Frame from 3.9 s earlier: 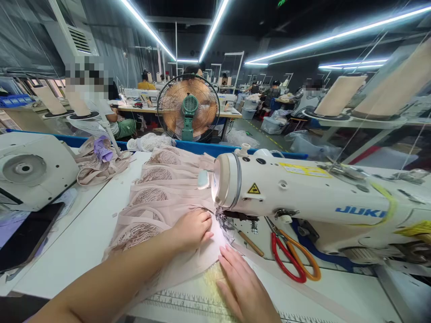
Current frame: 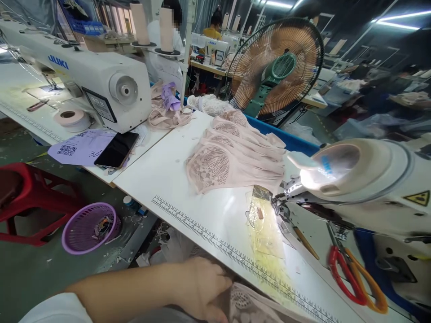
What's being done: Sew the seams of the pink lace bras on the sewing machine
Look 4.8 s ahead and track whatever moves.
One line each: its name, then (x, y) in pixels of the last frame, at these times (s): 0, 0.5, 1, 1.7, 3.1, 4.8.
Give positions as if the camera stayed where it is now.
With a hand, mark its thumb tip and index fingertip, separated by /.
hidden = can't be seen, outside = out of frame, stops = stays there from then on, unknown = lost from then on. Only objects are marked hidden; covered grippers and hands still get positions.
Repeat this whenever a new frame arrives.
pink lace bra: (253, 307) (279, 264) (221, 185) (214, 178) (231, 172) hidden
left hand: outside/(230, 288) (261, 272)/(265, 261) (196, 145)/(192, 139) (270, 221)/(273, 206) (264, 213)/(271, 211) unknown

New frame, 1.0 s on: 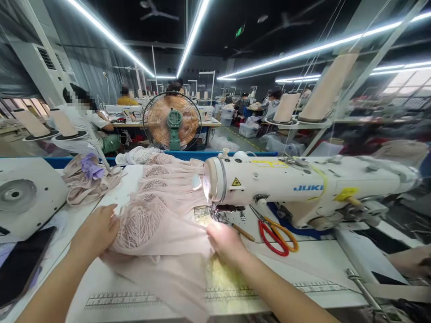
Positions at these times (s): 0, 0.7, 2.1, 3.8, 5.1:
pink lace bra: (158, 238) (152, 235) (155, 223) hidden (155, 236)
left hand: (120, 215)/(119, 208) (214, 241)/(212, 225) (205, 237)/(211, 231) unknown
right hand: (213, 238)/(209, 240) (232, 269)/(221, 259) (223, 260)/(215, 247) unknown

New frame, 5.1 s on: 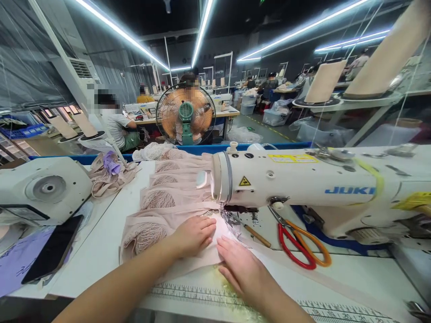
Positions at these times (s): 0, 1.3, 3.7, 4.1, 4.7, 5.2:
pink lace bra: (165, 229) (167, 218) (176, 178) stops
pink lace bra: hidden hidden hidden (186, 292) (152, 235) (156, 229)
left hand: (211, 240)/(217, 229) (219, 229)/(219, 232) unknown
right hand: (223, 265)/(215, 246) (226, 265)/(221, 240) unknown

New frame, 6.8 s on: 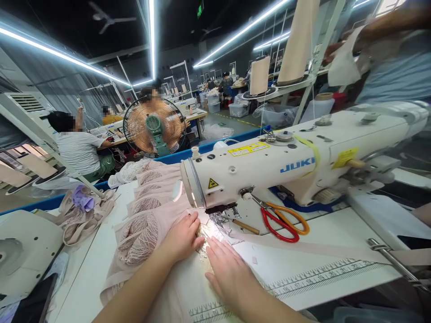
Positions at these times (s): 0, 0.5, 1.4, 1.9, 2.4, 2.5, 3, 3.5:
pink lace bra: (148, 244) (154, 256) (163, 273) (156, 264) (158, 269) (159, 268) (163, 265) (162, 260)
left hand: (202, 240)/(201, 222) (157, 264)/(169, 247) (147, 233)/(148, 235) (198, 206)/(197, 209) (206, 244)/(210, 234) (207, 243)/(210, 233) (210, 237)/(209, 230) (208, 226)/(205, 226)
right hand: (204, 272)/(205, 250) outside (230, 269)/(224, 272) (197, 303)/(186, 266) (214, 286)/(207, 271) (223, 291)/(211, 271) (234, 287)/(223, 266) (229, 274)/(220, 252)

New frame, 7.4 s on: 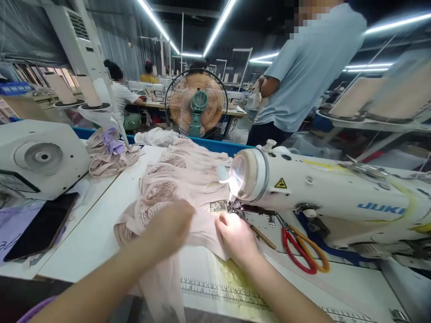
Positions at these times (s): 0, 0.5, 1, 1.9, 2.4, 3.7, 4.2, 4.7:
pink lace bra: (165, 224) (165, 219) (167, 217) (165, 212) (169, 209) (167, 207) (167, 224) (174, 234)
left hand: (183, 212)/(189, 210) (219, 233)/(223, 230) (225, 233)/(225, 225) (230, 229)/(229, 220) (215, 239)/(222, 233) (208, 210)/(218, 206) (168, 220)/(184, 211) (155, 196)/(150, 201)
right hand: (223, 225)/(218, 228) (229, 266)/(224, 244) (238, 270)/(232, 269) (238, 279)/(225, 268) (228, 255)/(217, 244) unknown

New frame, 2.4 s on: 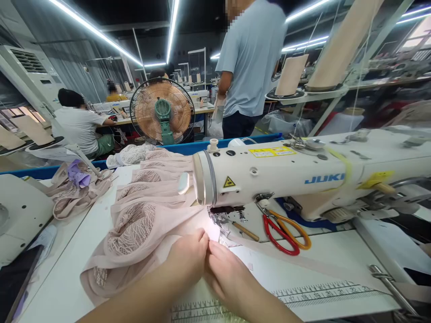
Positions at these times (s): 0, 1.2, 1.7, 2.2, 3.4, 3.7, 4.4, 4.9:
pink lace bra: (141, 238) (143, 234) (141, 255) (144, 268) (148, 248) (152, 248) (153, 243) (153, 240)
left hand: (198, 253)/(205, 244) (187, 223)/(198, 216) (138, 253)/(155, 236) (120, 229)/(117, 236) (201, 250)/(207, 235) (205, 243)/(206, 230) (207, 237)/(205, 227) (207, 235)/(206, 226)

